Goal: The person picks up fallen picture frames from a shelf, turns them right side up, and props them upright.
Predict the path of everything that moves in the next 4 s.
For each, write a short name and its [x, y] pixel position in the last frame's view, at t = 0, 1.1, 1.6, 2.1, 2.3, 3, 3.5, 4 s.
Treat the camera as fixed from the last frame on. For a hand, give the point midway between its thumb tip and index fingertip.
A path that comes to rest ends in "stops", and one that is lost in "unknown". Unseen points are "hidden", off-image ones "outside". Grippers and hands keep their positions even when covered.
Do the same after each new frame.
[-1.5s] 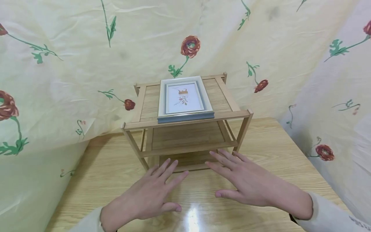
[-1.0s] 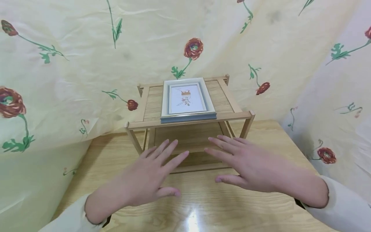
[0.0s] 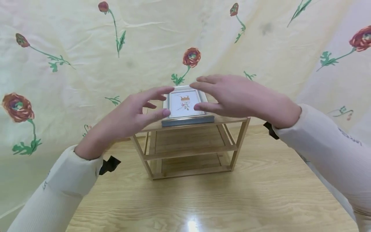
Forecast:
left hand: [178, 101] [165, 86] [172, 98] [173, 105] [173, 105] [178, 113] [163, 102] [174, 88]
right hand: [200, 97] [209, 79] [208, 101] [210, 101] [210, 101] [211, 98] [218, 105] [218, 106]

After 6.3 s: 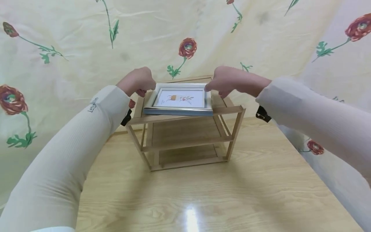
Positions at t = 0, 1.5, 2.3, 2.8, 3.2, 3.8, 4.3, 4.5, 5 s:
left hand: [155, 85] [156, 101] [179, 85] [176, 89] [175, 88] [169, 91] [166, 91] [166, 92] [161, 93]
right hand: [215, 91] [213, 88] [213, 108] [212, 108] [212, 103] [213, 95] [211, 92] [210, 89] [202, 83]

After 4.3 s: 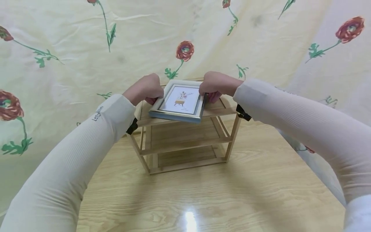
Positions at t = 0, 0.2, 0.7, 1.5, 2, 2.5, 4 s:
picture frame with flower print: [181, 101] [179, 98] [177, 96] [177, 96] [177, 84] [177, 61] [177, 67]
left hand: [165, 93] [165, 94] [160, 96] [163, 95] [162, 86] [160, 65] [160, 74]
right hand: [209, 94] [208, 91] [200, 85] [200, 84] [202, 73] [205, 46] [204, 55]

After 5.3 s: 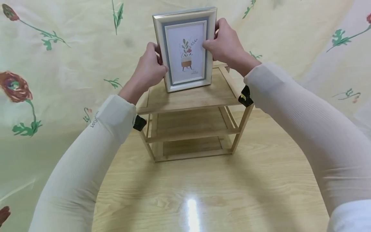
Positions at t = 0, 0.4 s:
left hand: [169, 59] [176, 64]

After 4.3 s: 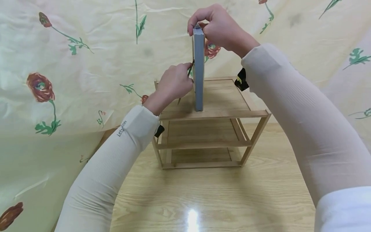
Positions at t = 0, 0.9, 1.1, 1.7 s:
left hand: [197, 73] [194, 73] [194, 72] [208, 66]

